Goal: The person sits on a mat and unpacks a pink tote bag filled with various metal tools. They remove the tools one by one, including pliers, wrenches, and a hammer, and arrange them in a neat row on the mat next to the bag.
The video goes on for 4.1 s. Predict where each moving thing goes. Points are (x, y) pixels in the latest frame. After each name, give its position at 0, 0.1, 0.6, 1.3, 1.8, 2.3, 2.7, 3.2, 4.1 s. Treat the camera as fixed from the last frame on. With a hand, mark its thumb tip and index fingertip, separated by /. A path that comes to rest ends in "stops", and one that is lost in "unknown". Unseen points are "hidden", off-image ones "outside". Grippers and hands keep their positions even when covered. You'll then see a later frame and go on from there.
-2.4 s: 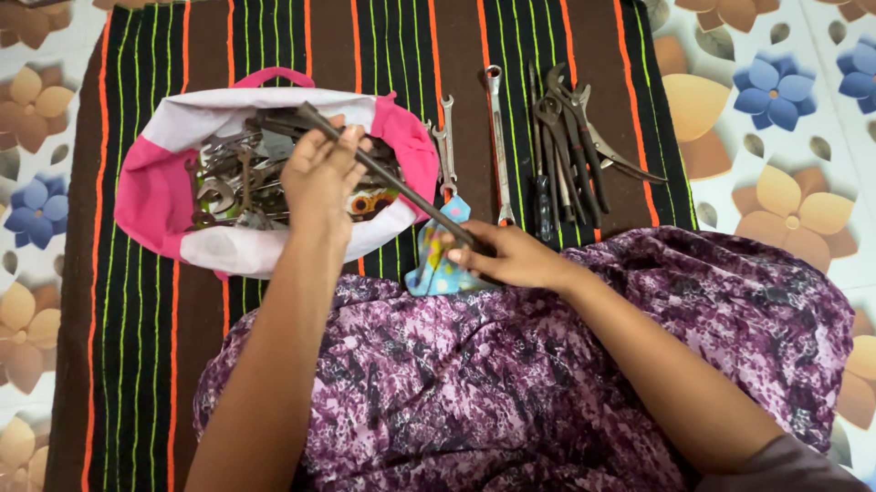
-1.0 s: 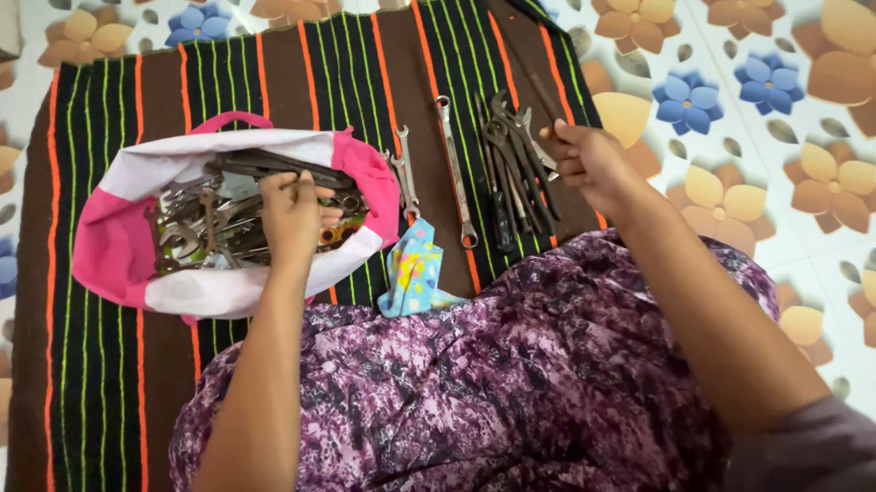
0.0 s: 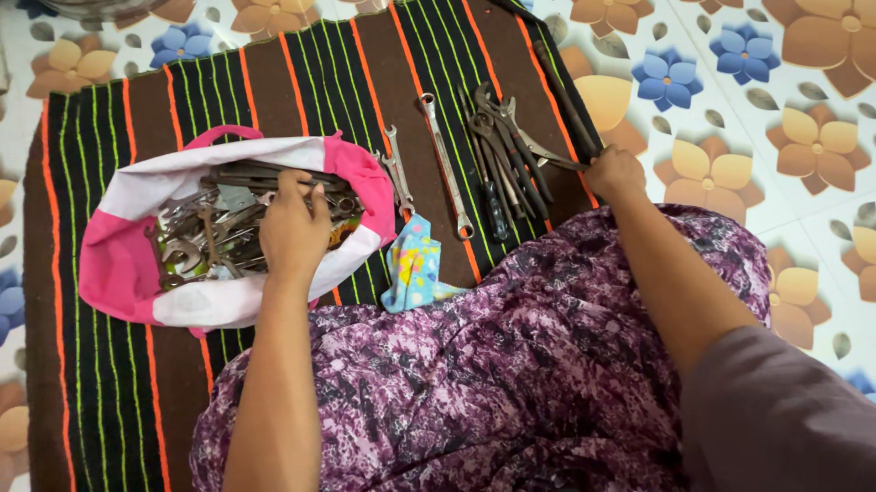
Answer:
long dark metal bar: (575, 116) (572, 119) (576, 120) (562, 129) stops
long dull steel ring wrench: hidden hidden hidden hidden hidden hidden hidden (335, 193) (463, 153)
left hand: (318, 189)/(304, 182) (319, 190)/(304, 183) (325, 194)/(317, 190) (274, 226)/(242, 223) (297, 236)/(275, 218) (302, 224)/(310, 220) (238, 188)/(243, 176) (282, 160)/(258, 149) (310, 179)/(311, 179)
right hand: (591, 159)/(606, 159) (591, 161)/(605, 160) (593, 166)/(607, 160) (573, 171)/(602, 151) (529, 174)/(520, 169) (534, 161)/(519, 168) (530, 157)/(515, 167) (464, 188)/(450, 191) (462, 186)/(456, 188)

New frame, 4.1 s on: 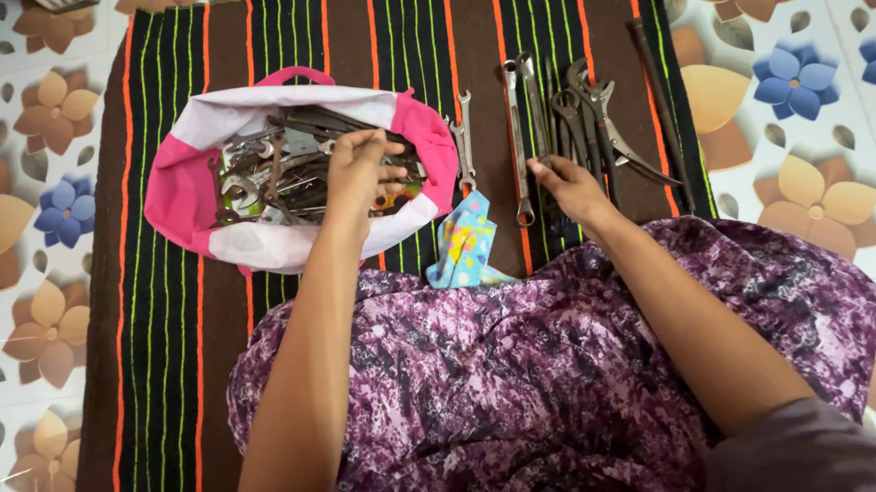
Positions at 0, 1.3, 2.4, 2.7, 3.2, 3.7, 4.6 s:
dark metal bar with bent socket end: hidden hidden hidden hidden (343, 119) (255, 94) (367, 126)
left hand: (380, 136)/(379, 137) (362, 131)/(362, 132) (362, 180)/(362, 165) (356, 180)/(366, 162) (323, 103)/(299, 73) (166, 76)/(127, 39) (266, 92)/(252, 59)
right hand: (533, 165)/(524, 166) (526, 191)/(538, 160) (511, 189)/(503, 167) (515, 182)/(510, 161) (467, 222)/(483, 134) (477, 204)/(498, 126) (480, 240)/(449, 201)

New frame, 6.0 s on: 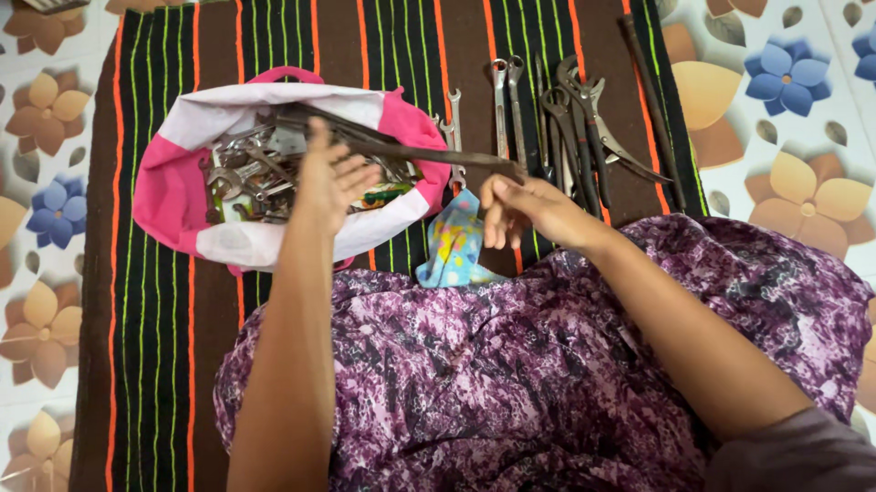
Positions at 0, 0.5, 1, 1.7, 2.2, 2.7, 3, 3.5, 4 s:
dark metal bar with bent socket end: (404, 150) (403, 166) (406, 174) (611, 51) (629, 105) (623, 112) (639, 118) stops
left hand: (312, 125)/(340, 148) (363, 145)/(363, 156) (359, 142)/(361, 150) (334, 128)/(319, 127) (376, 151)/(359, 141) (371, 150)/(357, 142) (323, 145)/(298, 146) (343, 188)/(337, 172) (332, 192)/(297, 174)
right hand: (499, 187)/(490, 206) (521, 182)/(525, 169) (487, 212)/(507, 206) (640, 104)/(642, 136) (630, 153)/(659, 143) (629, 173)/(663, 147) (600, 157)/(591, 141) (537, 195)/(516, 193) (536, 198)/(519, 188)

